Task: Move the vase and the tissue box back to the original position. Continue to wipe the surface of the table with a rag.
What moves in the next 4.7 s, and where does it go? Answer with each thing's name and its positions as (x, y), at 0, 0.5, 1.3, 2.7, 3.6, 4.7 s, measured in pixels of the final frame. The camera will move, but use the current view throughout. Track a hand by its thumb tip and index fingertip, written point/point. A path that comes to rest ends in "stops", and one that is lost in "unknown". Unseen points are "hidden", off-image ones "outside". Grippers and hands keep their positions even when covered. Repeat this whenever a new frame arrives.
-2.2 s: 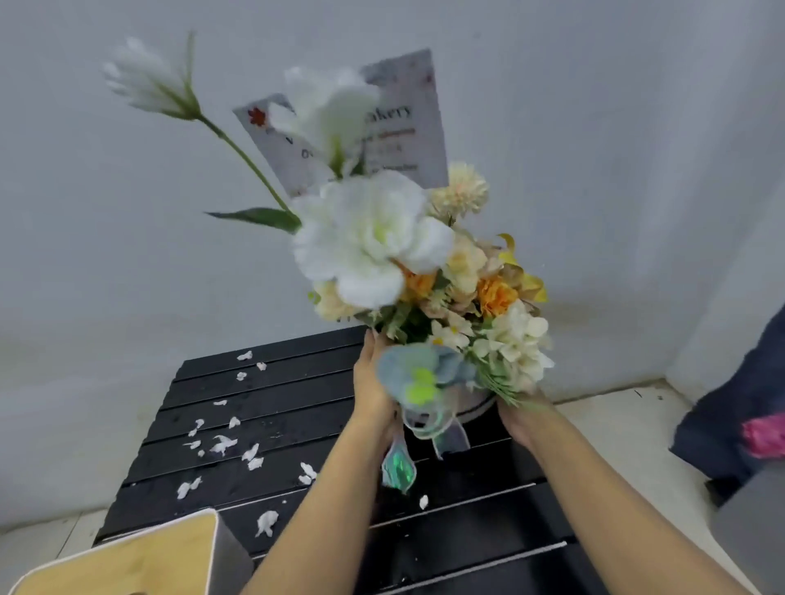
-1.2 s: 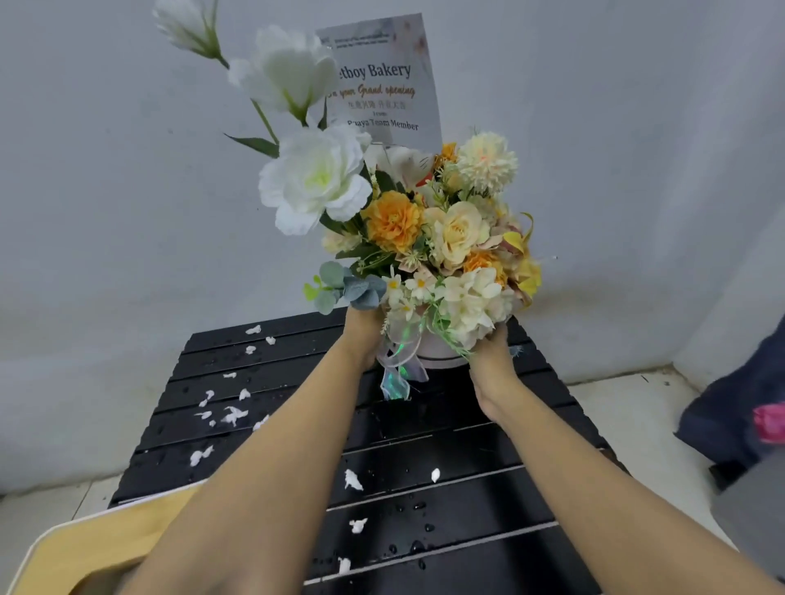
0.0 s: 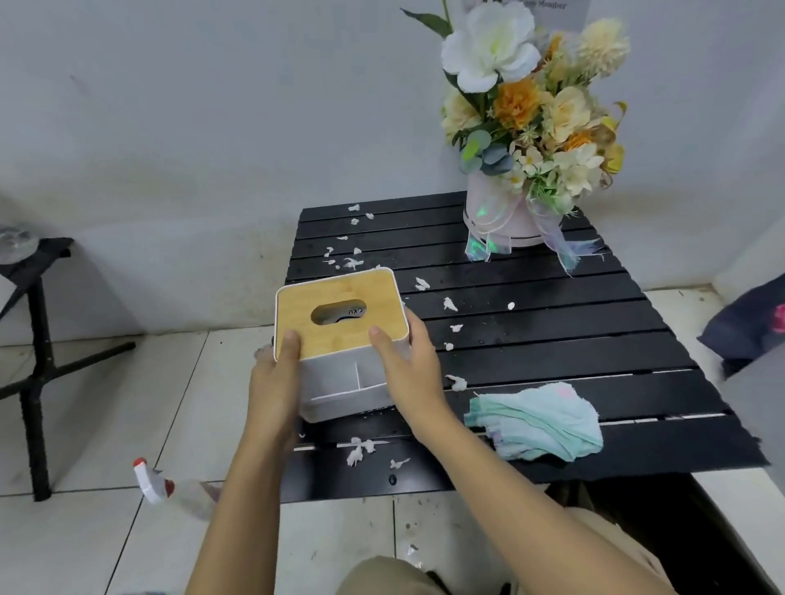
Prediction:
white tissue box with wooden lid: (343, 343) (585, 267) (592, 270) stops
light teal rag: (537, 422) (537, 422) (561, 422) (332, 379) (307, 369) (530, 356)
left hand: (290, 332)/(307, 344) (551, 247)/(559, 275) (589, 444)/(576, 398) (338, 380)/(324, 387) (324, 373)/(292, 373) (524, 357)/(505, 341)
right hand: (375, 329)/(392, 307) (635, 249)/(634, 255) (630, 386)/(623, 361) (544, 398)/(533, 375) (551, 388)/(539, 369) (718, 393)/(710, 370)

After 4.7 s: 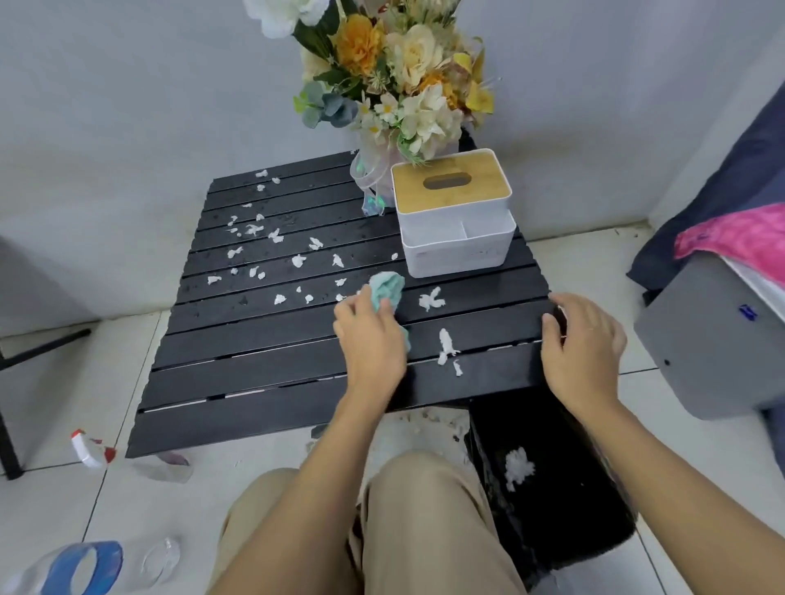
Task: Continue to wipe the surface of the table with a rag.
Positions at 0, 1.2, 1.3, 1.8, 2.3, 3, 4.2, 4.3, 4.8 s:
light teal rag: (386, 301) (463, 327) (507, 352) (547, 358) (549, 359) (514, 369) (218, 273) (280, 283) (275, 280)
clump of white paper scraps: (446, 347) (501, 378) (510, 380) (562, 393) hidden hidden hidden hidden hidden
left hand: (377, 302)/(369, 289) (471, 337)/(454, 311) (511, 364)/(496, 331) (554, 369)/(555, 339) (550, 374)/(560, 345) (506, 362)/(518, 348) (223, 283)/(216, 287) (272, 287)/(277, 292) (268, 291)/(268, 276)
right hand: (553, 318)/(552, 298) (557, 322)/(557, 297) (557, 323)/(556, 297) (559, 322)/(552, 293) (564, 318)/(554, 291) (561, 321)/(553, 295) (361, 294)/(374, 276) stops

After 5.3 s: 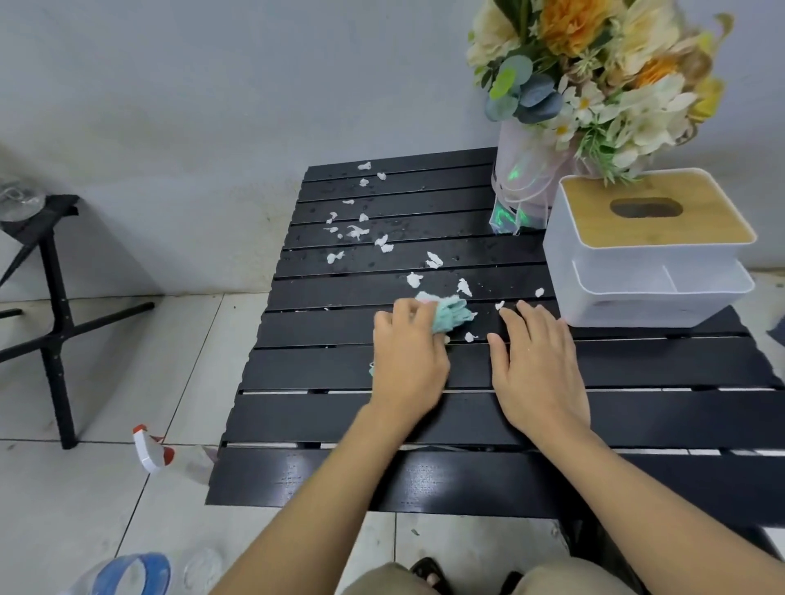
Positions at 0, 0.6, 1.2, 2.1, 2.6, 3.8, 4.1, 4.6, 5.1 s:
light teal rag: (444, 315) (411, 241) (423, 240) (496, 284) (433, 294) (592, 382) (476, 361) (769, 454) (782, 484)
clump of white paper scraps: hidden (457, 368) (457, 368) (457, 368) (457, 368) (599, 443) (594, 439) (763, 531) hidden
left hand: (428, 325)/(428, 308) (405, 252)/(404, 247) (429, 253)/(420, 256) (488, 294)/(502, 287) (447, 291)/(443, 298) (596, 384)/(585, 409) (485, 381)/(462, 351) (764, 465)/(760, 427) (755, 497)/(775, 452)
right hand: (501, 336)/(512, 313) (501, 336)/(511, 312) (545, 378)/(547, 349) (545, 373)/(561, 344) (573, 377)/(564, 358) (703, 412)/(678, 382) outside outside outside/(777, 388)

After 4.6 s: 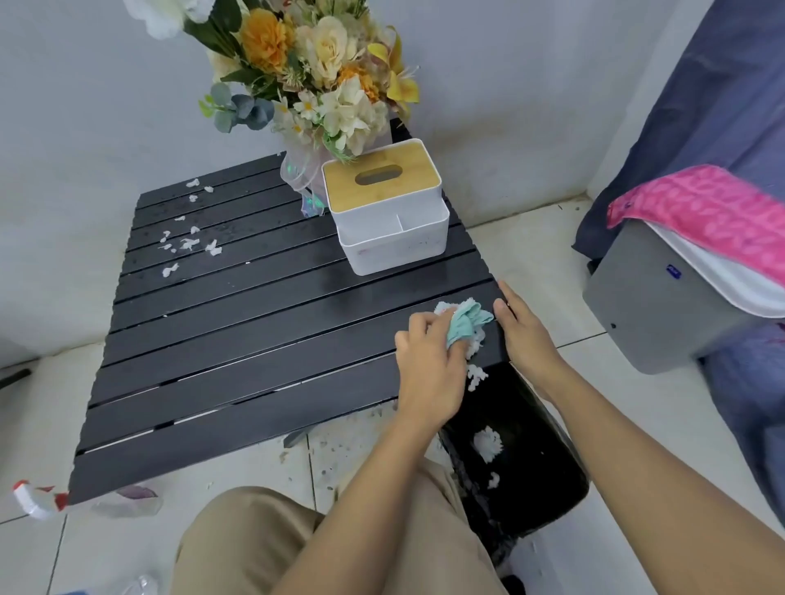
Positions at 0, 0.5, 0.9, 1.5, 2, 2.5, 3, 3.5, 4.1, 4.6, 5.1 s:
light teal rag: (462, 324) (477, 341) (433, 303) (342, 340) (169, 311) (199, 272) (160, 265) (135, 252) (141, 288) (139, 237) (148, 222)
left hand: (456, 331)/(459, 308) (463, 355)/(473, 322) (430, 319)/(427, 294) (339, 326)/(348, 334) (172, 293)/(181, 294) (198, 280)/(186, 274) (164, 279)/(152, 275) (134, 260)/(123, 264) (122, 253)/(113, 258) (132, 247)/(130, 239) (143, 232)/(142, 228)
right hand: (499, 299)/(498, 279) (495, 299)/(490, 281) (499, 301)/(494, 283) (454, 308)/(451, 293) (277, 280)/(280, 272) (279, 260)/(293, 238) (277, 247)/(289, 226) (278, 248)/(290, 228) (277, 248)/(293, 231) (265, 227)/(276, 207) (263, 228)/(278, 212)

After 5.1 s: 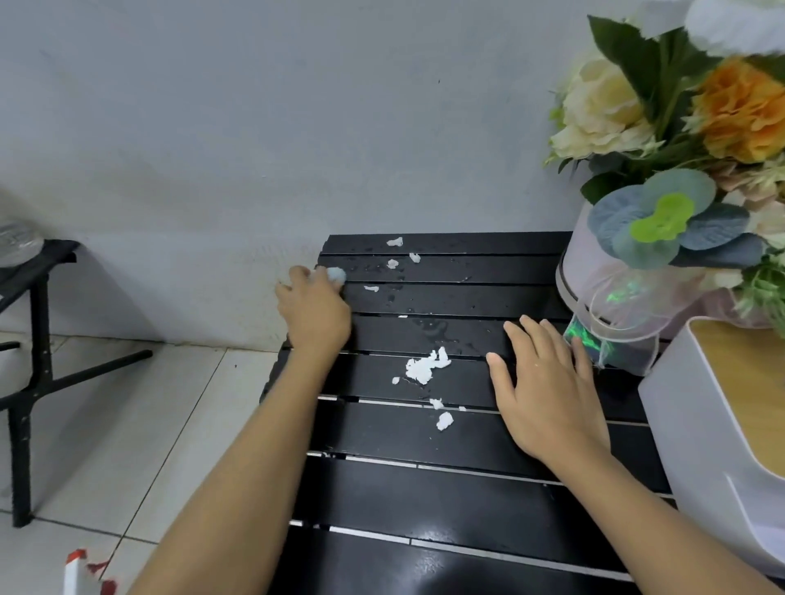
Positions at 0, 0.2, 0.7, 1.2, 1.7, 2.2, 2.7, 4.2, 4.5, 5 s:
light teal rag: (332, 278) (407, 336) (382, 276) (367, 265) (375, 231) (436, 236) (455, 251) (456, 338) (430, 249) (410, 297)
clump of white paper scraps: (424, 366) (425, 365) (426, 365) (426, 365) (426, 365) (426, 365) (426, 365) (428, 374) (425, 405) (425, 405)
left hand: (323, 292)/(322, 283) (396, 334)/(409, 314) (372, 272)/(377, 259) (368, 259)/(369, 250) (382, 224)/(385, 233) (441, 232)/(436, 241) (469, 238)/(472, 228) (468, 342)/(475, 328) (435, 255)/(430, 238) (428, 299)/(432, 282)
right hand: (497, 358)/(514, 329) (499, 358)/(515, 330) (499, 357)/(515, 332) (498, 358)/(515, 334) (498, 358)/(515, 333) (499, 358)/(514, 333) (499, 358)/(514, 332) (519, 349)/(522, 325) (527, 353)/(523, 321) (554, 414)/(541, 379)

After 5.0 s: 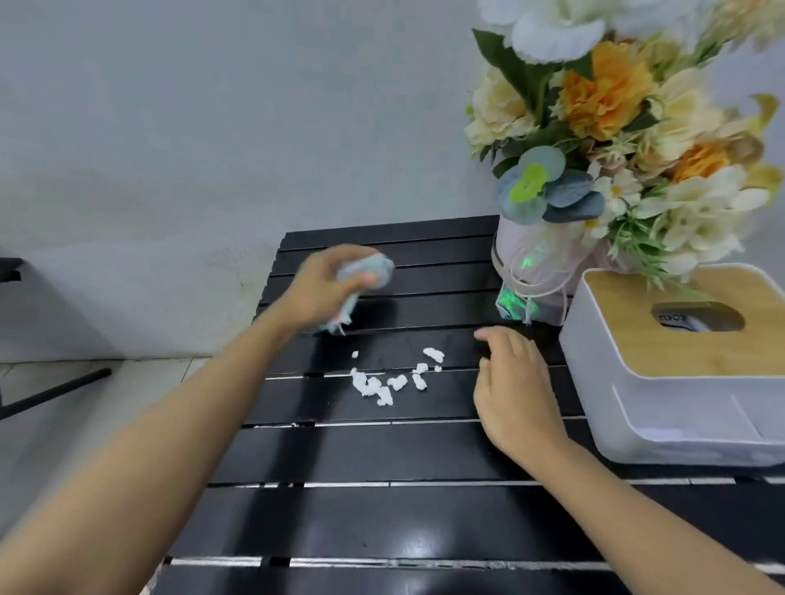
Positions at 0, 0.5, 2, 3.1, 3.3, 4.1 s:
light teal rag: (362, 277) (361, 331) (401, 382) (288, 420) (403, 517) (313, 543)
clump of white paper scraps: (378, 386) (378, 386) (378, 386) (378, 386) outside outside
left hand: (378, 277)/(381, 263) (371, 333)/(370, 332) (419, 386)/(424, 369) (301, 437)/(289, 412) (418, 527)/(427, 498) (343, 488)/(351, 486)
right hand: (491, 364)/(480, 337) (494, 384)/(491, 365) (507, 390)/(494, 358) (536, 525)/(532, 469) (538, 519)/(532, 462) (669, 579)/(638, 528)

